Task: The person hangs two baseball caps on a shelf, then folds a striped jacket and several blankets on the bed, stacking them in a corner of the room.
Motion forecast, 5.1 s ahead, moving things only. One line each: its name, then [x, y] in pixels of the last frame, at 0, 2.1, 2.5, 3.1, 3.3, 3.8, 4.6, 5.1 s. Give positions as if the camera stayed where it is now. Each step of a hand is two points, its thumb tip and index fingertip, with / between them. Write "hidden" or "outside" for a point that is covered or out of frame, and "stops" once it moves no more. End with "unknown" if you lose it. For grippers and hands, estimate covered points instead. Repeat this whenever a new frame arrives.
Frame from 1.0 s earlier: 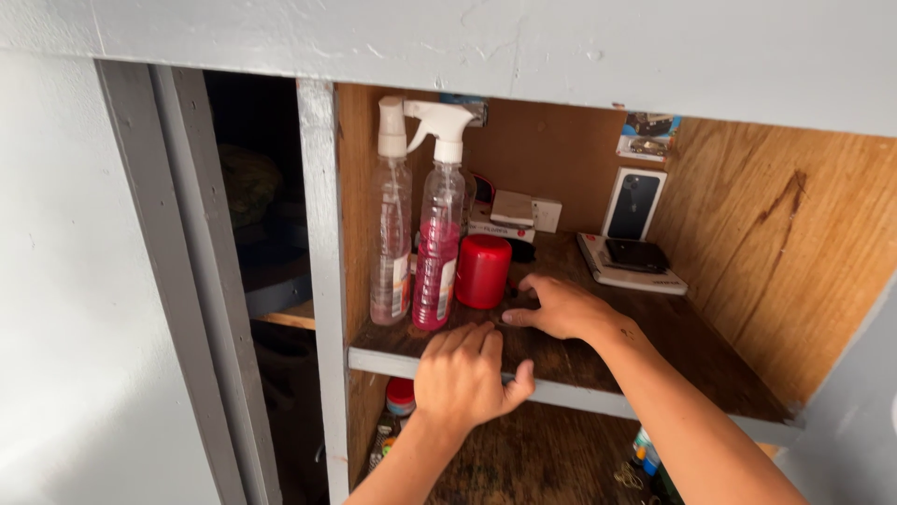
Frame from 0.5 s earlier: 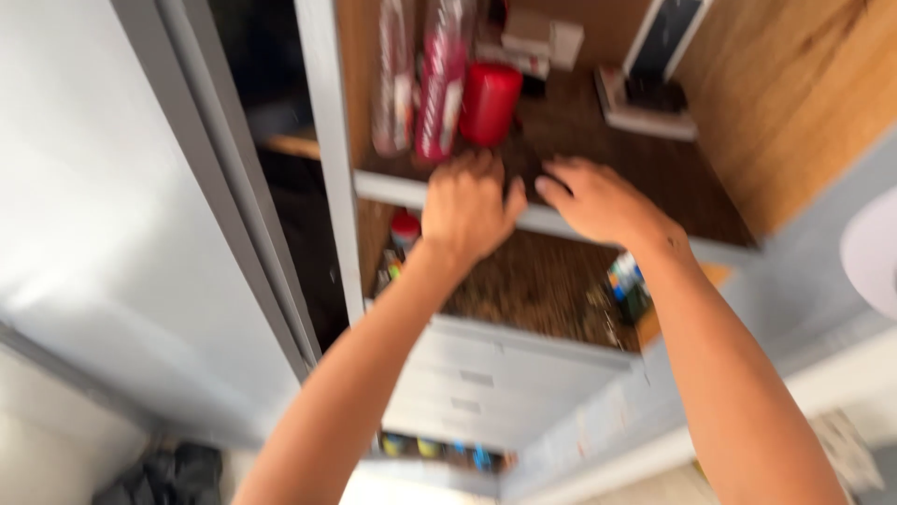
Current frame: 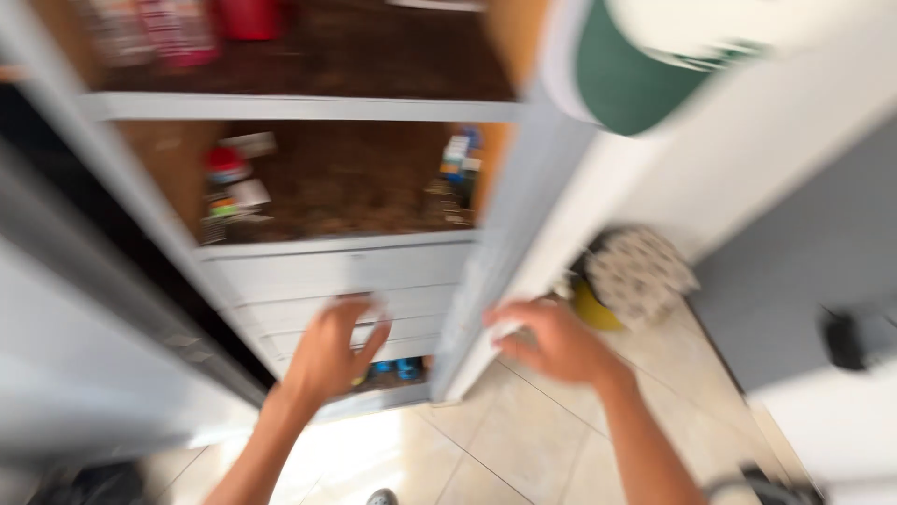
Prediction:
left hand: [386, 325]/[377, 309] outside outside outside outside outside outside outside

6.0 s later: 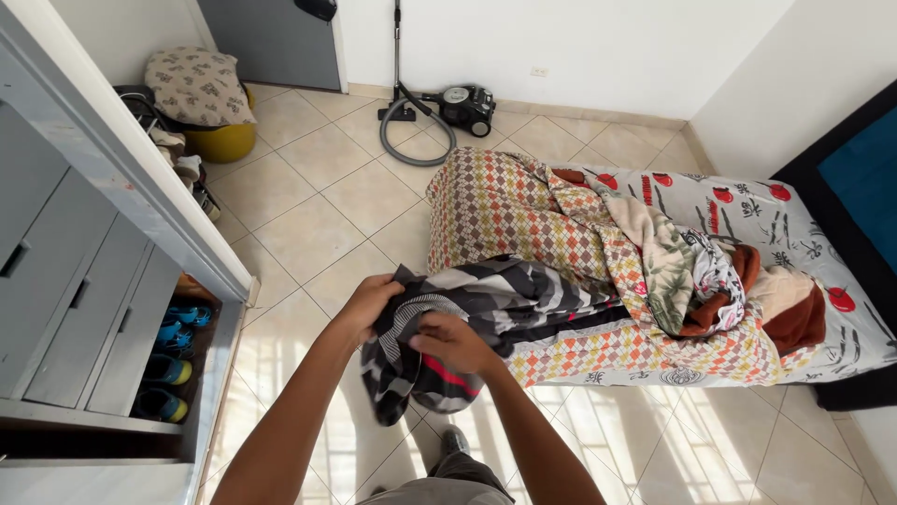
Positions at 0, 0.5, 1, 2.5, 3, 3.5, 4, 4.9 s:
black, grey and red striped cloth: [462, 316] [375, 327] [338, 285] [346, 372] [280, 338] [260, 154] [351, 385] [361, 341]
left hand: [403, 286]/[416, 285] [253, 251]/[274, 245] [83, 232]/[46, 239] [214, 245]/[207, 260] [216, 279]/[214, 284] outside [242, 320]/[251, 324] [165, 187]/[175, 198]
right hand: [413, 341]/[410, 338] [464, 334]/[459, 330] [392, 99]/[381, 84] [388, 224]/[370, 222] [502, 373]/[507, 358] outside [445, 274]/[439, 249] [439, 157]/[434, 157]

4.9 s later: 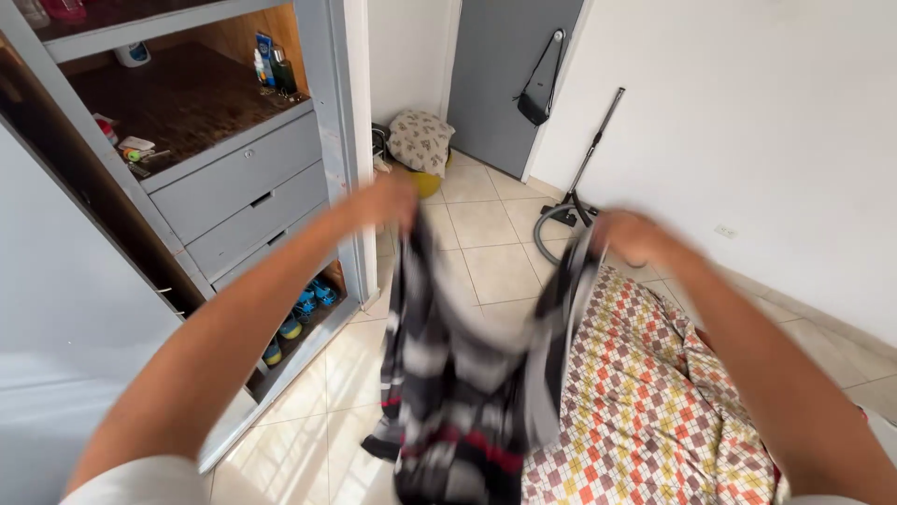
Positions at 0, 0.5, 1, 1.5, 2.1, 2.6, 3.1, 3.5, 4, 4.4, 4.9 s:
black, grey and red striped cloth: [469, 386] [429, 332] [501, 229] [444, 425] [452, 258] [494, 269] [448, 409] [477, 224] [445, 370] [464, 213] [453, 422]
left hand: [408, 206]/[408, 215] [366, 386]/[369, 386] [357, 10]/[365, 16] [372, 395]/[360, 388] [370, 361]/[375, 353] [397, 31]/[394, 41] [341, 425]/[344, 415] [339, 45]/[345, 62] [383, 337]/[381, 335] [298, 48]/[300, 60] [370, 374]/[366, 371]
right hand: [607, 264]/[602, 262] [580, 432]/[570, 411] [774, 126]/[767, 122] [582, 425]/[586, 425] [574, 394]/[552, 386] [772, 126]/[762, 124] [588, 458]/[592, 447] [768, 127]/[760, 121] [578, 375]/[586, 363] [754, 150]/[744, 148] [594, 362]/[592, 354]

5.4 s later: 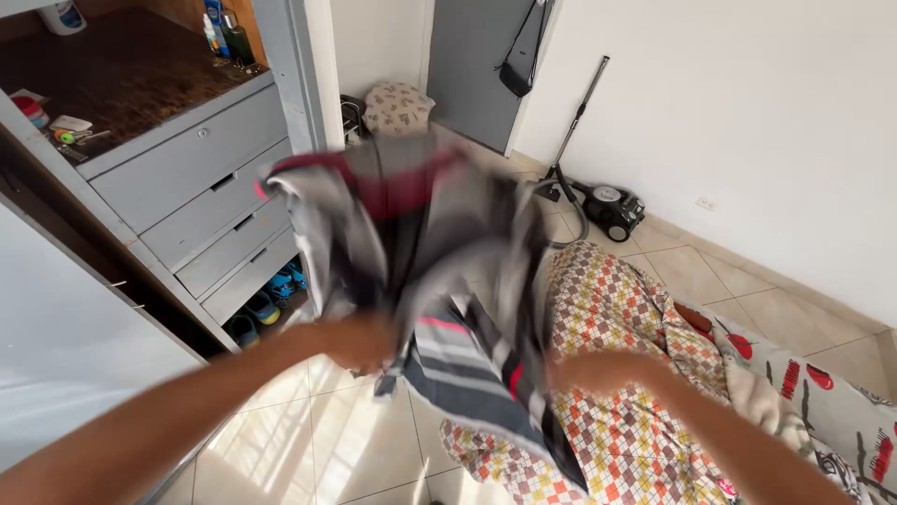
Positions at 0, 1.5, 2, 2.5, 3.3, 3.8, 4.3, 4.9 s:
black, grey and red striped cloth: [428, 267] [427, 228] [451, 330] [439, 219] [415, 121] [439, 70] [423, 26] outside
left hand: [356, 363]/[357, 365] [416, 208]/[412, 205] [446, 220]/[437, 232] [451, 197]/[445, 170] [446, 93]/[449, 72] [433, 99]/[422, 94] [416, 11]/[419, 2] outside
right hand: [597, 392]/[594, 384] [562, 258]/[558, 256] [475, 273]/[478, 241] [482, 104]/[466, 88] [444, 99]/[455, 66] [459, 14]/outside [431, 36]/[436, 4] outside

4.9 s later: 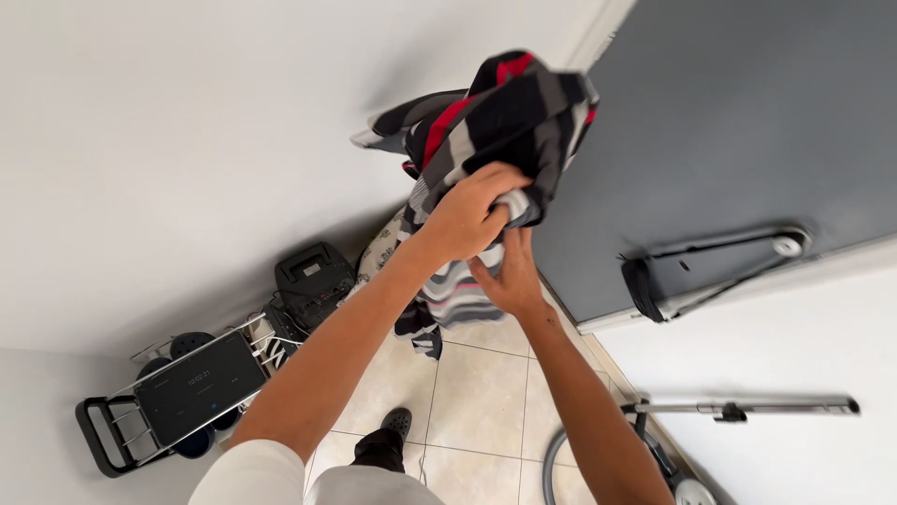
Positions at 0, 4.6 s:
left hand: [496, 208]/[522, 183] outside

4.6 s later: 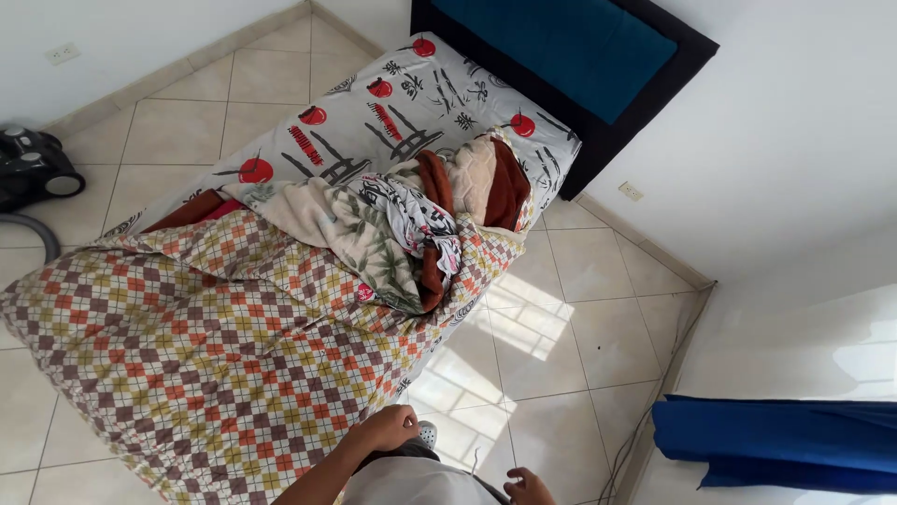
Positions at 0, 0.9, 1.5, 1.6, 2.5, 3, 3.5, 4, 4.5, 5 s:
argyle patterned blanket: [224, 351] [224, 351] [224, 351] [224, 351] [271, 351] [296, 379] [305, 393] [276, 376] [242, 370] [284, 354]
cream, brown and red fleece blanket: [350, 231] [349, 233] [421, 143] [421, 133] [372, 196] [372, 196] [372, 196] [372, 196] [294, 204] [414, 201]
white sheet with Japanese characters: [411, 217] [410, 209] [455, 163] [454, 145] [457, 209] [457, 209] [457, 209] [457, 209] [420, 236] [461, 131]
left hand: [421, 428]/[413, 422] [451, 333]/[444, 336] [456, 313]/[448, 317] [457, 312]/[450, 317] [477, 287]/[484, 309] [453, 338]/[457, 346] [437, 397]/[435, 396] [461, 343]/[399, 321] [428, 329]/[413, 321] [438, 329]/[419, 321]

